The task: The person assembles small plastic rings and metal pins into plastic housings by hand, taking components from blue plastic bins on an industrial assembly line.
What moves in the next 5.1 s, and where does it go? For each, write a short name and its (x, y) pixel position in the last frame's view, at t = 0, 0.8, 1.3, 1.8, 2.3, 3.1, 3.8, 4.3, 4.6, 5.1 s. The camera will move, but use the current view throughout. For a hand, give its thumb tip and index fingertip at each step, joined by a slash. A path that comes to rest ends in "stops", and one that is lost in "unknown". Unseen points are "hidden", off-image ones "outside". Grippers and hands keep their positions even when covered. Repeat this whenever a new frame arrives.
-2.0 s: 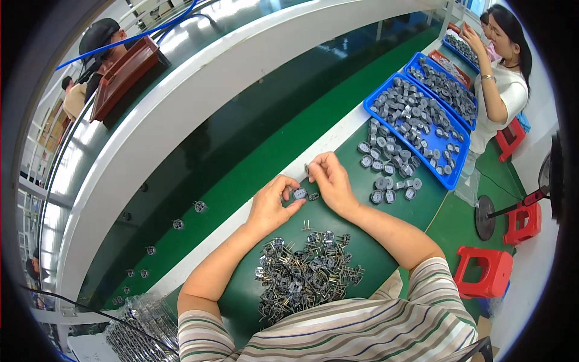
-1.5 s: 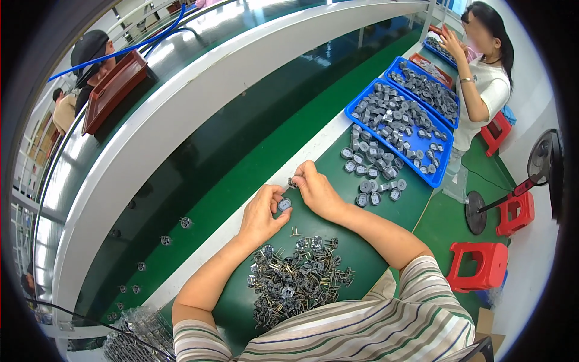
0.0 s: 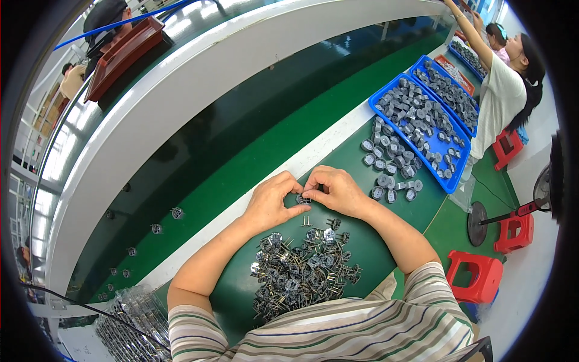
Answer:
grey plastic housing: (301, 199) (285, 205) (282, 201) (252, 187) (223, 197) (166, 218) stops
grey plastic housing: hidden hidden hidden hidden hidden (306, 201) (303, 199) (304, 200) (302, 201) (294, 189)
grey plastic housing: hidden hidden hidden hidden hidden (295, 198) (290, 199) (291, 201) (287, 202) (280, 205)
metal pin insert: hidden hidden hidden hidden hidden (340, 203) (315, 212) (313, 208) (306, 200) (295, 187)
left hand: (308, 211)/(299, 194) (309, 210)/(297, 196) (308, 210)/(297, 196) (263, 192)/(258, 178) (248, 184)/(251, 167) (301, 205)/(305, 192) (300, 211)/(296, 193) (304, 210)/(301, 195) (305, 211)/(301, 197) (297, 198)/(292, 184)
right hand: (306, 196)/(312, 191) (309, 195)/(317, 191) (308, 197)/(313, 192) (325, 207)/(324, 188) (379, 210)/(400, 176) (345, 208)/(347, 204) (326, 212)/(325, 207) (320, 206)/(324, 202) (311, 198)/(313, 194) (312, 203)/(316, 193)

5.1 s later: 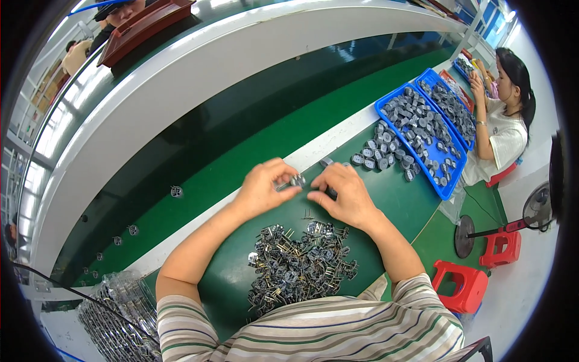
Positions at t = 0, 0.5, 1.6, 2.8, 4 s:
grey plastic housing: (298, 181) hidden (223, 178) stops
grey plastic housing: (281, 196) (274, 198) (307, 220) (284, 179) (242, 169)
metal pin insert: hidden (300, 206) (312, 196) (284, 177) hidden
left hand: (298, 191)/(294, 177) (263, 185)/(264, 156) (302, 232)/(307, 220) (284, 188)/(280, 174) (273, 196)/(301, 191)
right hand: (313, 197)/(318, 187) (301, 212)/(308, 207) (318, 189)/(322, 188) (329, 184)/(333, 176) (292, 244)/(288, 237)

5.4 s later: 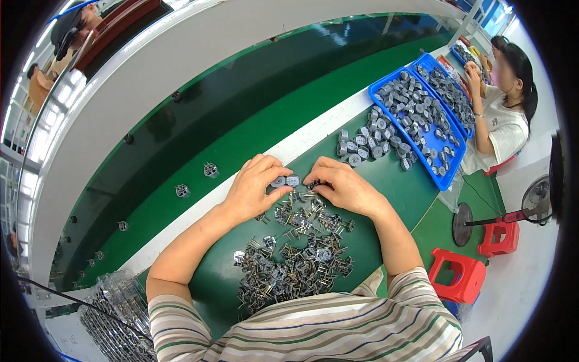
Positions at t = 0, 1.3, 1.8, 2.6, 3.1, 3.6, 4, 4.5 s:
grey plastic housing: (292, 181) (285, 181) (283, 182) (225, 158) stops
grey plastic housing: (278, 182) (277, 182) (270, 185) (259, 190) (294, 190) (300, 194) (296, 190) (284, 188)
metal pin insert: (312, 185) (292, 179) (289, 180) hidden hidden hidden hidden hidden
metal pin insert: hidden hidden hidden (305, 182) (303, 183) (303, 187) (298, 185) (285, 187)
left hand: (288, 192)/(288, 174) (290, 191)/(289, 175) (289, 192)/(290, 176) (257, 201)/(267, 179) (288, 179)/(295, 173) (293, 203)/(298, 187) (293, 205)/(292, 185) (292, 202)/(289, 182)
right hand: (316, 187)/(308, 180) (297, 175)/(300, 171) (296, 178)/(300, 174) (307, 176)/(310, 173) (304, 179)/(308, 175) (306, 180)/(309, 178) (301, 182)/(304, 178) (293, 188)/(295, 181)

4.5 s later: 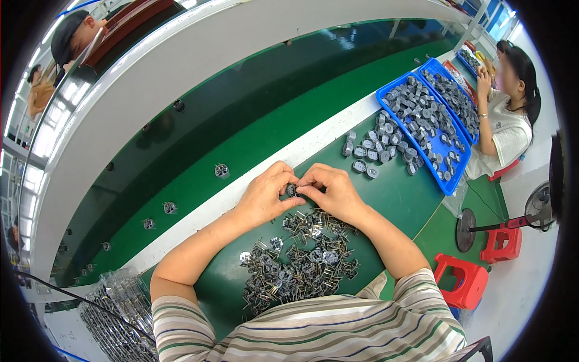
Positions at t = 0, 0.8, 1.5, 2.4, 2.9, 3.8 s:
grey plastic housing: (292, 190) (293, 193) (242, 148) (181, 189) stops
metal pin insert: (293, 189) (295, 192) (244, 147) hidden hidden hidden
left hand: (299, 204)/(297, 184) (300, 205)/(293, 188) (251, 155)/(243, 143) (294, 205)/(300, 187) (296, 197)/(293, 180) (298, 197)/(296, 181)
right hand: (301, 190)/(303, 184) (300, 190)/(305, 185) (360, 177)/(364, 159) (332, 201)/(328, 193) (327, 191)/(323, 183) (316, 186)/(318, 176)

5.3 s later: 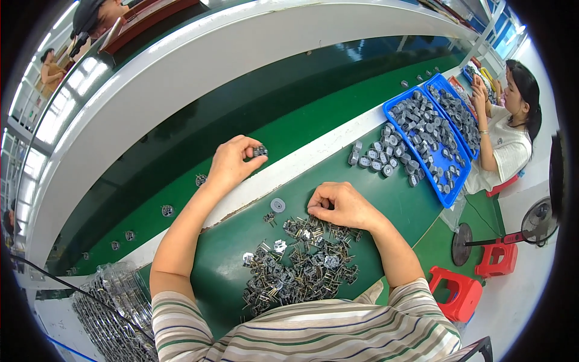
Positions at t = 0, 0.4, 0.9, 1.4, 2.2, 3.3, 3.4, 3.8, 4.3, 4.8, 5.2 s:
grey plastic housing: (260, 151) (248, 156) stops
grey plastic housing: (278, 205) (278, 205) (291, 203) (305, 201) (301, 196) (252, 149) (251, 150) (243, 156) stops
grey plastic housing: hidden hidden hidden hidden hidden hidden hidden (320, 183) (308, 189) (308, 190) (304, 193)
grey plastic housing: hidden hidden hidden hidden hidden hidden hidden (302, 181) (290, 192) stops
metal pin insert: hidden (326, 192) (322, 196) (325, 193) (301, 194) (249, 149) hidden hidden hidden hidden hidden
metal pin insert: hidden hidden hidden hidden hidden hidden hidden hidden (320, 212) (324, 197) (304, 195)
left hand: (263, 159)/(257, 149) (277, 207)/(292, 201) (298, 201)/(310, 191) (301, 204)/(315, 196) (301, 210)/(301, 190) (252, 155)/(245, 136) (266, 161)/(264, 141) (299, 195)/(303, 164) (301, 204)/(305, 183) (304, 205)/(301, 188) (306, 206)/(299, 191)
right hand: (309, 215)/(313, 208) (331, 186)/(333, 184) (326, 194)/(328, 189) (327, 191)/(331, 188) (305, 193)/(311, 189) (364, 168)/(368, 153) (361, 172)/(365, 155) (319, 185)/(316, 176) (322, 215)/(324, 211) (324, 193)/(326, 190) (307, 193)/(311, 188)

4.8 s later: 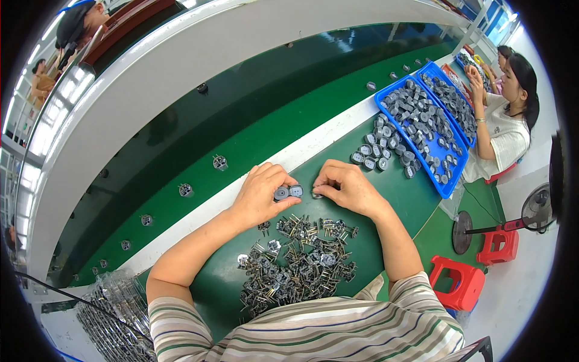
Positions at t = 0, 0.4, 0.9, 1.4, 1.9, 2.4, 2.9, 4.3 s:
grey plastic housing: (295, 191) (291, 194) (262, 156) (236, 162) stops
grey plastic housing: (281, 193) (281, 194) (265, 202) (266, 204) (287, 181) (288, 187) (291, 195) (241, 155)
metal pin insert: (317, 194) (296, 192) (264, 153) hidden hidden hidden hidden hidden
metal pin insert: hidden hidden (295, 222) (312, 175) (306, 188) (303, 186) (295, 191) hidden
left hand: (297, 203)/(293, 186) (299, 204)/(291, 188) (269, 164)/(262, 151) (269, 215)/(277, 193) (288, 188)/(290, 176) (296, 203)/(288, 177) (299, 209)/(285, 189) (289, 186)/(290, 160)
right hand: (317, 189)/(319, 187) (299, 190)/(303, 185) (301, 222)/(298, 215) (314, 180)/(316, 176) (308, 187)/(312, 184) (308, 181)/(312, 178) (301, 187)/(307, 185) (321, 186)/(320, 171)

